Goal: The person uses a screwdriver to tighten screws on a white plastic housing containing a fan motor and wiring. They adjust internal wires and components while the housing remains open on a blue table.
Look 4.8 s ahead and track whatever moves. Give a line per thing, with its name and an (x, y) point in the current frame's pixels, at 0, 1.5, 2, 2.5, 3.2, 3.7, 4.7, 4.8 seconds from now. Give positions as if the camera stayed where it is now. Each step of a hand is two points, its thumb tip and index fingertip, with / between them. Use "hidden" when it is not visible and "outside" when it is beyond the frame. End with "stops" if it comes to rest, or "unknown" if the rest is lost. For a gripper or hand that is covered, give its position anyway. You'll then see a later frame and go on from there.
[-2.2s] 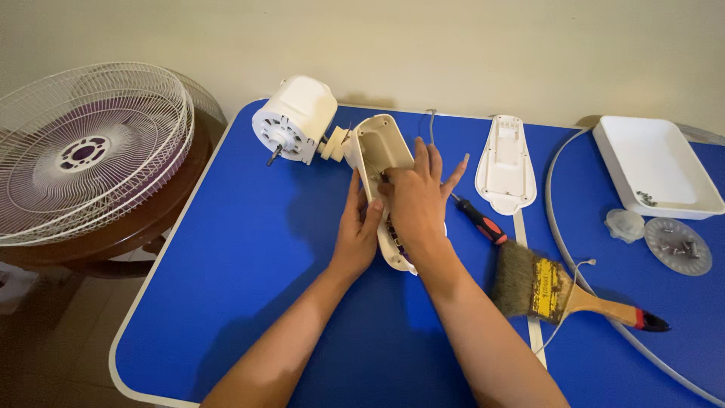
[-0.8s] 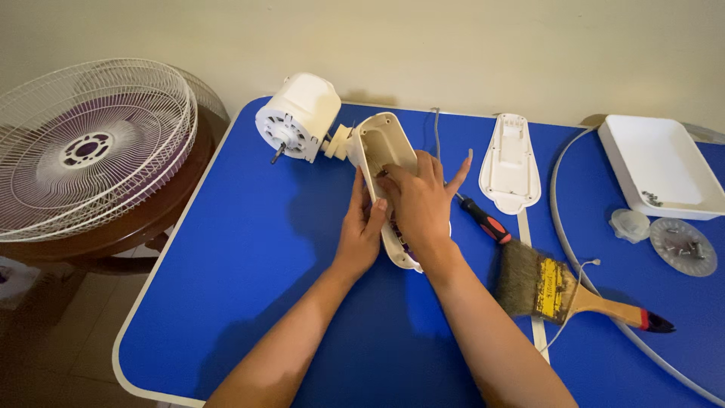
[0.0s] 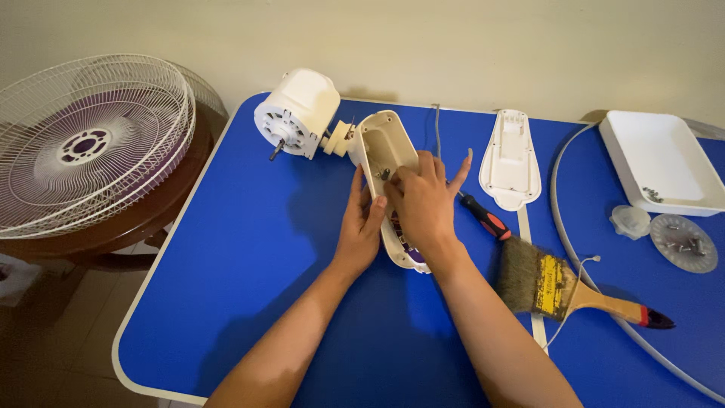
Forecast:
right hand: (391, 188)/(396, 183) (396, 186)/(384, 174) (392, 183)/(387, 164) (526, 179)/(526, 172) (504, 166)/(504, 165) (398, 166)/(394, 161) (391, 185)/(382, 164) (394, 188)/(382, 166)

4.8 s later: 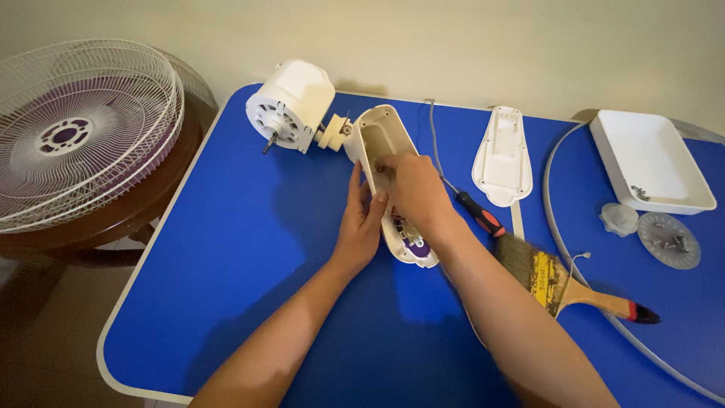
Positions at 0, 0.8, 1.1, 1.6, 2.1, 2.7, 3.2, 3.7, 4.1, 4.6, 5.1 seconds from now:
red and black screwdriver: (469, 204) (469, 204) (469, 204) (469, 204) (469, 204) (469, 204) (469, 204) (469, 204) (466, 203) (541, 154) (470, 148)
right hand: (391, 183)/(380, 161) (391, 169)/(379, 159) (389, 169)/(381, 161) (387, 179)/(380, 159) (386, 174)/(381, 163) (385, 186)/(381, 170) (392, 182)/(379, 159) (467, 179)/(480, 167) (471, 226)/(490, 218) (572, 156)/(570, 157) (501, 123)/(497, 136)

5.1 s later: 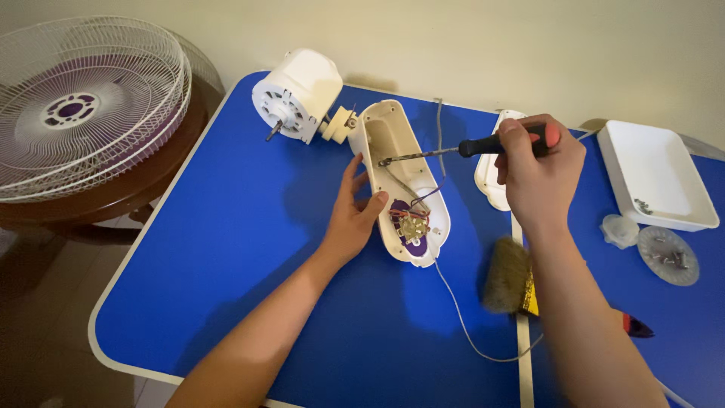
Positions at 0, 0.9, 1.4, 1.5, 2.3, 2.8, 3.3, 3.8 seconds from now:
red and black screwdriver: (476, 146) (459, 150) (441, 150) (440, 148) (430, 159) (433, 155) (416, 164) (415, 159)
right hand: (508, 123)/(503, 137) (482, 130)/(484, 135) (455, 151)/(457, 131) (453, 148)/(459, 109) (448, 134)/(445, 109) (450, 145)/(484, 144) (430, 155)/(446, 150) (430, 152)/(456, 151)

